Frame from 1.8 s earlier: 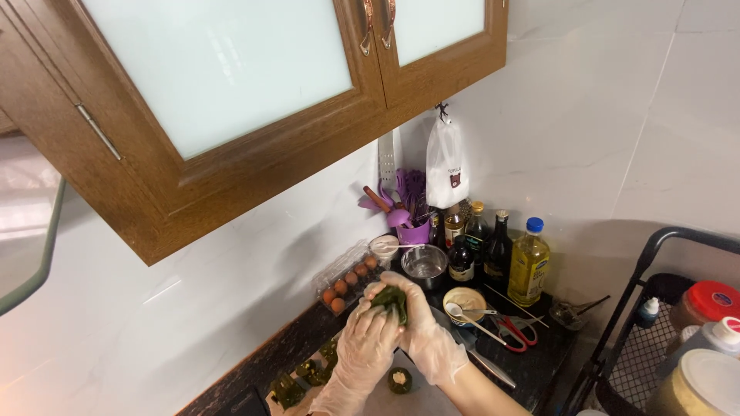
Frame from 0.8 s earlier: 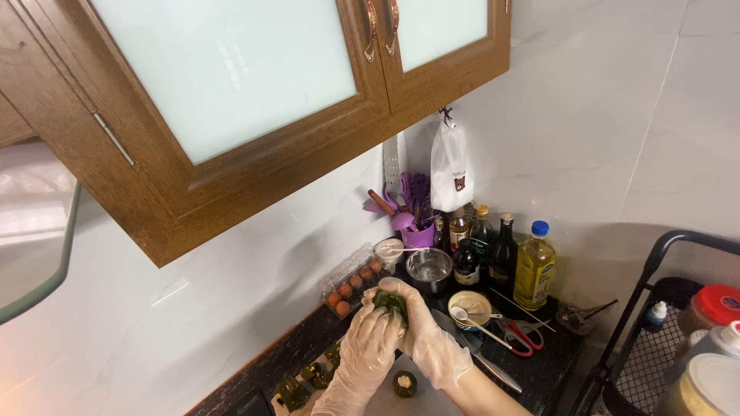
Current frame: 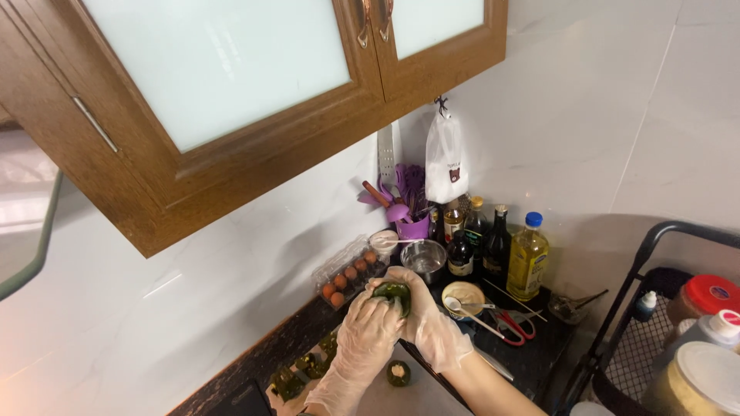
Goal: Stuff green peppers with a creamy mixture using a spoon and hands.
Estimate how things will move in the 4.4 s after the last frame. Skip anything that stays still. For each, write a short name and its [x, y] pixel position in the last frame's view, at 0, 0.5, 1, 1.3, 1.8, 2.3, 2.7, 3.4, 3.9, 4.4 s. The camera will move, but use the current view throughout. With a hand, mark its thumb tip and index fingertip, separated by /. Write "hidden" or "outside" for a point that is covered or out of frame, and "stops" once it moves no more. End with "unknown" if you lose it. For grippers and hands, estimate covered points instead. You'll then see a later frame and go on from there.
left hand: [396, 320]/[393, 305] [402, 321]/[396, 291] [390, 326]/[380, 291] [388, 321]/[385, 300] [393, 340]/[386, 307] [405, 331]/[396, 306] [393, 323]/[388, 292] [403, 328]/[397, 308] [402, 323]/[396, 300] [392, 331]/[387, 295]
right hand: [393, 269]/[379, 281] [400, 265]/[376, 276] [395, 260]/[367, 269] [382, 271]/[365, 285] [388, 279]/[369, 299] [396, 267]/[380, 283] [396, 259]/[365, 275] [395, 277]/[388, 289] [394, 270]/[372, 283] [397, 269]/[373, 290]

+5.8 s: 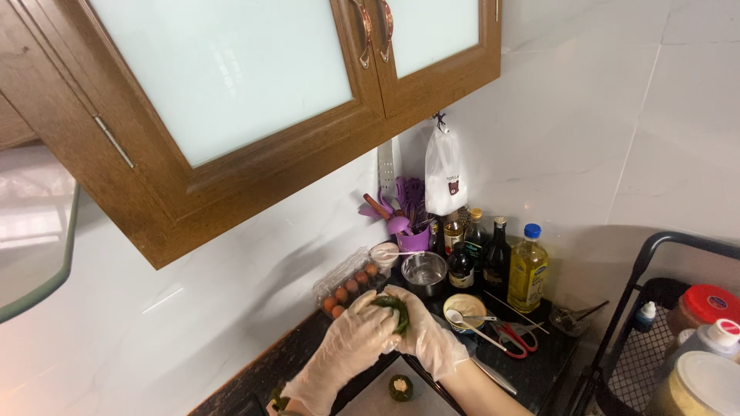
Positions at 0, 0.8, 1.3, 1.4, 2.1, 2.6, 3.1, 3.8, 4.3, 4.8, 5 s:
left hand: [400, 341]/[393, 317] [390, 343]/[387, 304] [402, 337]/[401, 315] [403, 342]/[404, 315] [390, 332]/[384, 319] [389, 318]/[384, 313] [396, 347]/[394, 335] [388, 348]/[392, 321] [402, 346]/[390, 314] [393, 335]/[387, 316] [388, 342]/[392, 320]
right hand: [390, 289]/[379, 300] [400, 282]/[376, 301] [405, 284]/[382, 288] [409, 287]/[382, 289] [384, 292]/[360, 299] [397, 285]/[375, 288] [396, 290]/[366, 293] [390, 285]/[377, 293] [385, 295]/[380, 301] [398, 291]/[387, 299] [390, 292]/[371, 303]

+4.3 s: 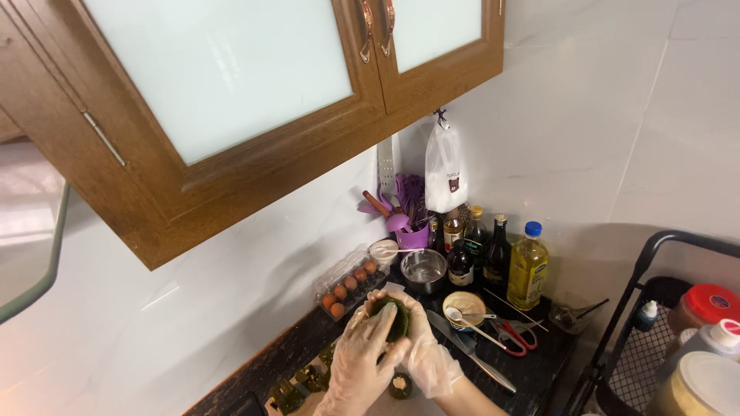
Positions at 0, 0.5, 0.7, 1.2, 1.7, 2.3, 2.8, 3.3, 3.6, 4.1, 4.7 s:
green dough-like stuffed ball: [390, 319] [398, 319] [388, 314] [390, 336] [391, 321] [398, 337] [371, 367] [380, 383] hidden hidden hidden
white plastic spoon: [474, 328] [474, 328] [474, 328] [474, 328] [474, 328] [474, 328] [474, 328] [474, 328] [474, 328] [420, 331] [429, 303]
small metal measuring spoon: [476, 315] [476, 315] [476, 315] [476, 315] [476, 315] [476, 315] [476, 315] [476, 315] [476, 315] [460, 310] [465, 310]
left hand: [404, 345]/[392, 313] [395, 333]/[389, 314] [390, 341]/[394, 318] [397, 355]/[398, 330] [397, 337]/[394, 318] [416, 352]/[401, 309] [382, 364]/[374, 359] [387, 376]/[373, 374] [445, 328]/[453, 337] [433, 322]/[447, 330] [457, 307]/[438, 300]
right hand: [387, 293]/[382, 299] [401, 289]/[389, 297] [392, 290]/[372, 301] [393, 308]/[386, 315] [397, 291]/[375, 299] [402, 299]/[378, 303] [442, 344]/[425, 351] [504, 350]/[511, 358] [508, 324]/[506, 321] [469, 297]/[468, 299] [460, 298]/[459, 295]

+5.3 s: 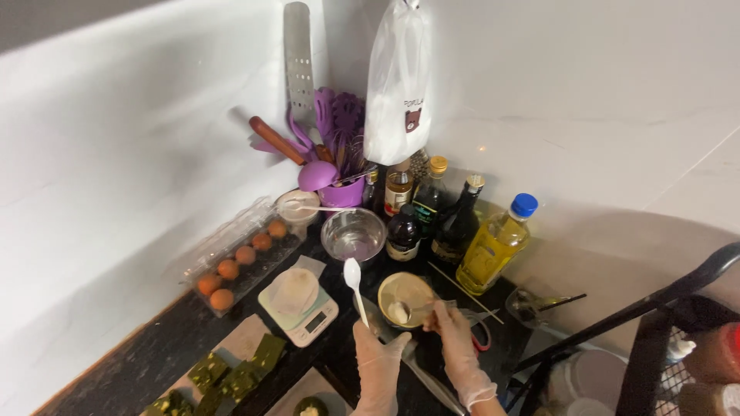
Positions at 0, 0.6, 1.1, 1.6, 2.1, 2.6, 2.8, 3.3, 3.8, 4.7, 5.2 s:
white plastic spoon: [361, 306] [258, 411] outside outside outside outside outside outside outside outside [399, 342]
small metal measuring spoon: [416, 310] [330, 361] [288, 409] outside outside outside outside outside outside [423, 314] [421, 314]
left hand: [404, 335]/[380, 323] outside outside outside outside outside outside outside outside [321, 407]/[328, 405] [393, 319]/[401, 332]
right hand: [440, 304]/[427, 306] [346, 357]/[335, 354] [294, 413]/[286, 409] outside/[285, 413] outside outside outside outside outside [436, 313]/[428, 312] [458, 326]/[452, 322]

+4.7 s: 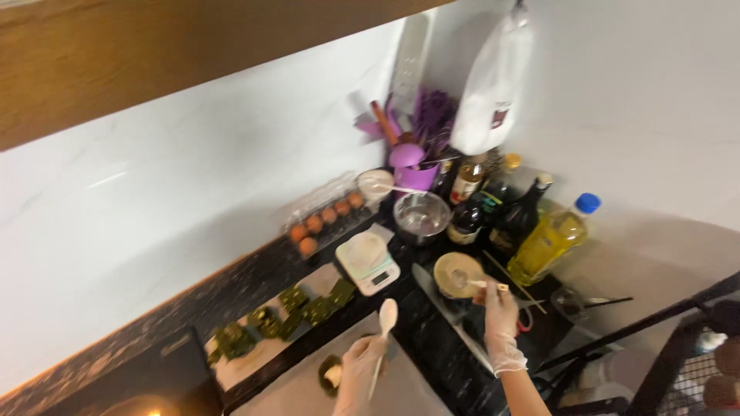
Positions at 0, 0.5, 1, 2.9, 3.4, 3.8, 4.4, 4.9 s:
green dough-like stuffed ball: [333, 374] [333, 374] [333, 374] [333, 374] [333, 374] [333, 374] [358, 233] [367, 224]
white plastic spoon: [382, 347] [449, 302] [459, 313] stops
left hand: [379, 341]/[383, 343] [447, 285]/[452, 298] [418, 285]/[432, 303] unknown
right hand: [490, 283]/[481, 283] [508, 298]/[501, 297] [491, 301]/[502, 283] [370, 205]/[378, 181] [376, 224]/[379, 194] [372, 237]/[367, 209] [349, 249]/[347, 231] [356, 253]/[353, 205]

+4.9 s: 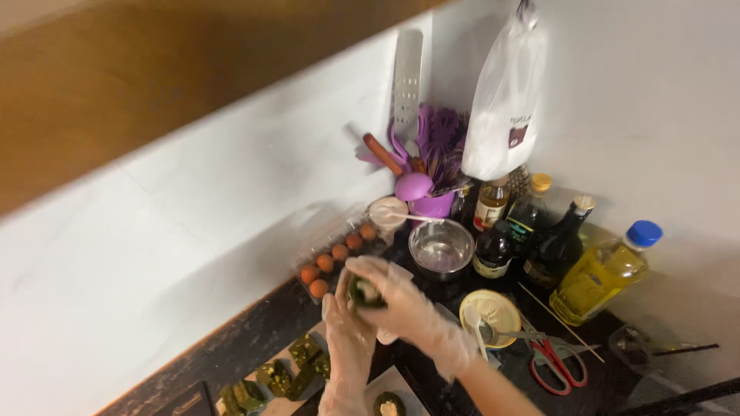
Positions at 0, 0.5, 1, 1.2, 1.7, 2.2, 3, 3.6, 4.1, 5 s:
green dough-like stuffed ball: [367, 291] outside outside outside outside outside outside outside outside outside
left hand: [332, 294]/[351, 274] outside outside outside outside outside outside outside outside outside
right hand: [359, 318]/[354, 263] [405, 399]/[363, 391] outside outside outside outside outside outside outside outside

